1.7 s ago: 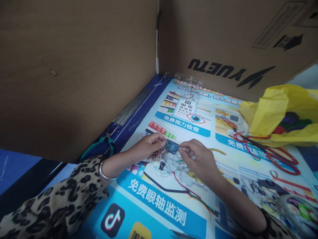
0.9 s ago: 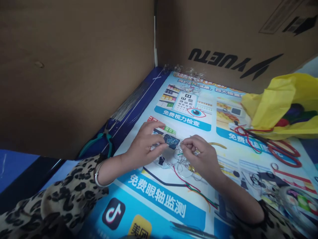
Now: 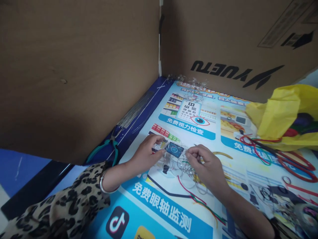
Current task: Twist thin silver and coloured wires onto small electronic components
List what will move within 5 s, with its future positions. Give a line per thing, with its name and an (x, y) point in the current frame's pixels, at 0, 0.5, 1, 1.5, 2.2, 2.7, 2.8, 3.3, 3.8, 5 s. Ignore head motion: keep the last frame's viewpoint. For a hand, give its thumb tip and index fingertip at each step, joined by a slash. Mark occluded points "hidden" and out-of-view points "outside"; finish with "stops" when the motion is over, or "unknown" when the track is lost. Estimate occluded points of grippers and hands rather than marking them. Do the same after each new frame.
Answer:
tangled bundle of thin silver wire with green bits: (182, 167) (181, 167) (180, 168) (181, 170) (183, 169) (183, 171) (182, 171) (183, 172) (183, 170) (179, 173)
left hand: (163, 150)/(165, 141) (164, 149)/(169, 145) (168, 152)/(171, 151) (172, 154)/(176, 151) (170, 153)/(172, 154) (170, 151)/(172, 153) (170, 151)/(172, 153) (169, 150)/(174, 150) (158, 159)/(174, 145) (152, 157)/(168, 151)
right hand: (188, 153)/(188, 157) (187, 154)/(186, 157) (184, 155)/(182, 157) (183, 156)/(182, 158) (188, 151)/(185, 152) (180, 157)/(178, 153) (179, 157)/(177, 154) (179, 154)/(178, 156) stops

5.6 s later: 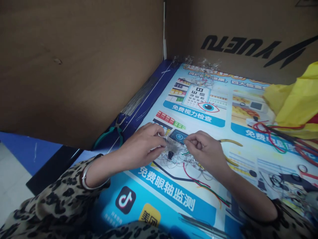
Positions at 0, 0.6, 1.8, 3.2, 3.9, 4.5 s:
tangled bundle of thin silver wire with green bits: (185, 161) (186, 160) (190, 156) (181, 154) (215, 156) hidden
left hand: (163, 149)/(166, 149) (168, 155)/(167, 156) (168, 144)/(168, 145) (168, 141)/(172, 143) (176, 125)/(183, 124) unknown
right hand: (187, 141)/(187, 143) (186, 142)/(185, 144) (194, 135)/(192, 139) (184, 155)/(185, 153) (221, 139)/(218, 145) unknown

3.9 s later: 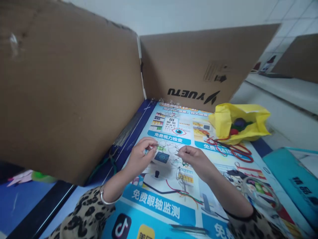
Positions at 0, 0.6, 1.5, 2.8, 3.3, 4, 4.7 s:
tangled bundle of thin silver wire with green bits: (178, 163) (210, 143) (194, 144) (192, 132) (192, 129) (198, 129) (201, 129)
left hand: (155, 148)/(159, 147) (185, 113)/(184, 116) (176, 107)/(175, 115) (174, 105)/(175, 110) (178, 107)/(179, 112) (182, 111)/(186, 115) (179, 125)/(200, 106)
right hand: (179, 152)/(181, 157) (215, 124)/(214, 131) (206, 132)/(199, 139) (198, 136)/(200, 142) (201, 133)/(201, 142) (205, 127)/(204, 138) (215, 123)/(212, 135)

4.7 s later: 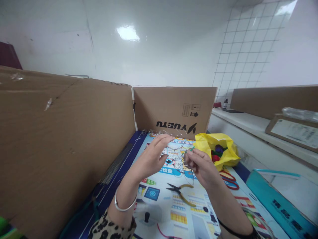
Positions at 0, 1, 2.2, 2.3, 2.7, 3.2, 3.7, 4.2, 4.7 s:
tangled bundle of thin silver wire with green bits: (179, 157) (181, 152) (187, 155) (187, 155) (187, 156) (187, 156) (187, 156) (190, 157) (188, 159)
left hand: (162, 154)/(175, 139) (170, 150)/(172, 137) (175, 151)/(179, 142) (175, 151)/(176, 141) (176, 152)/(177, 142) (176, 154)/(182, 149) (165, 147)/(166, 142) (163, 145)/(165, 144) (167, 145)/(168, 141)
right hand: (187, 151)/(188, 161) (186, 149)/(191, 158) (186, 151)/(191, 158) (186, 150)/(191, 158) (187, 151)/(193, 158) (190, 150)/(194, 157) (197, 150)/(202, 157) (203, 151)/(209, 159) (199, 154)/(203, 157)

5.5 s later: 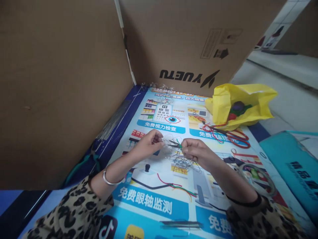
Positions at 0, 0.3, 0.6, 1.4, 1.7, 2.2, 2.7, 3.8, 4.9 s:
tangled bundle of thin silver wire with green bits: (178, 156) (178, 155) (178, 157) (178, 159) (177, 156) (179, 153) (176, 149) (180, 147) (186, 164)
left hand: (163, 143)/(162, 138) (162, 144)/(164, 144) (166, 148)/(166, 150) (166, 153)/(167, 154) (165, 148)/(167, 149) (162, 146)/(162, 147) (158, 142)/(159, 143) (153, 138)/(153, 139) (157, 149)/(158, 149)
right hand: (183, 150)/(186, 153) (182, 149)/(186, 152) (180, 149)/(183, 154) (179, 150)/(183, 155) (183, 146)/(186, 150) (184, 142)/(186, 146) (186, 148)/(186, 144) (198, 147)/(193, 149) (201, 184)/(200, 184)

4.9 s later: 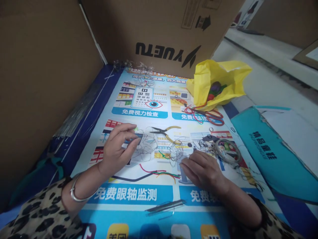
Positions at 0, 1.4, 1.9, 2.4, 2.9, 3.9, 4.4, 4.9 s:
tangled bundle of thin silver wire with green bits: (169, 150) (153, 147) (157, 145) (158, 154) (155, 152) stops
left hand: (136, 139)/(137, 139) (135, 132)/(135, 125) (150, 153)/(151, 142) (148, 151)/(152, 144) (167, 191)/(168, 196) (162, 178)/(166, 170) (160, 189)/(166, 187) (157, 185)/(163, 183)
right hand: (183, 166)/(183, 165) (173, 144)/(173, 151) (171, 144)/(172, 152) (181, 136)/(176, 138) (162, 193)/(155, 200) (171, 170)/(165, 164) (164, 185)/(153, 168) (163, 180)/(156, 177)

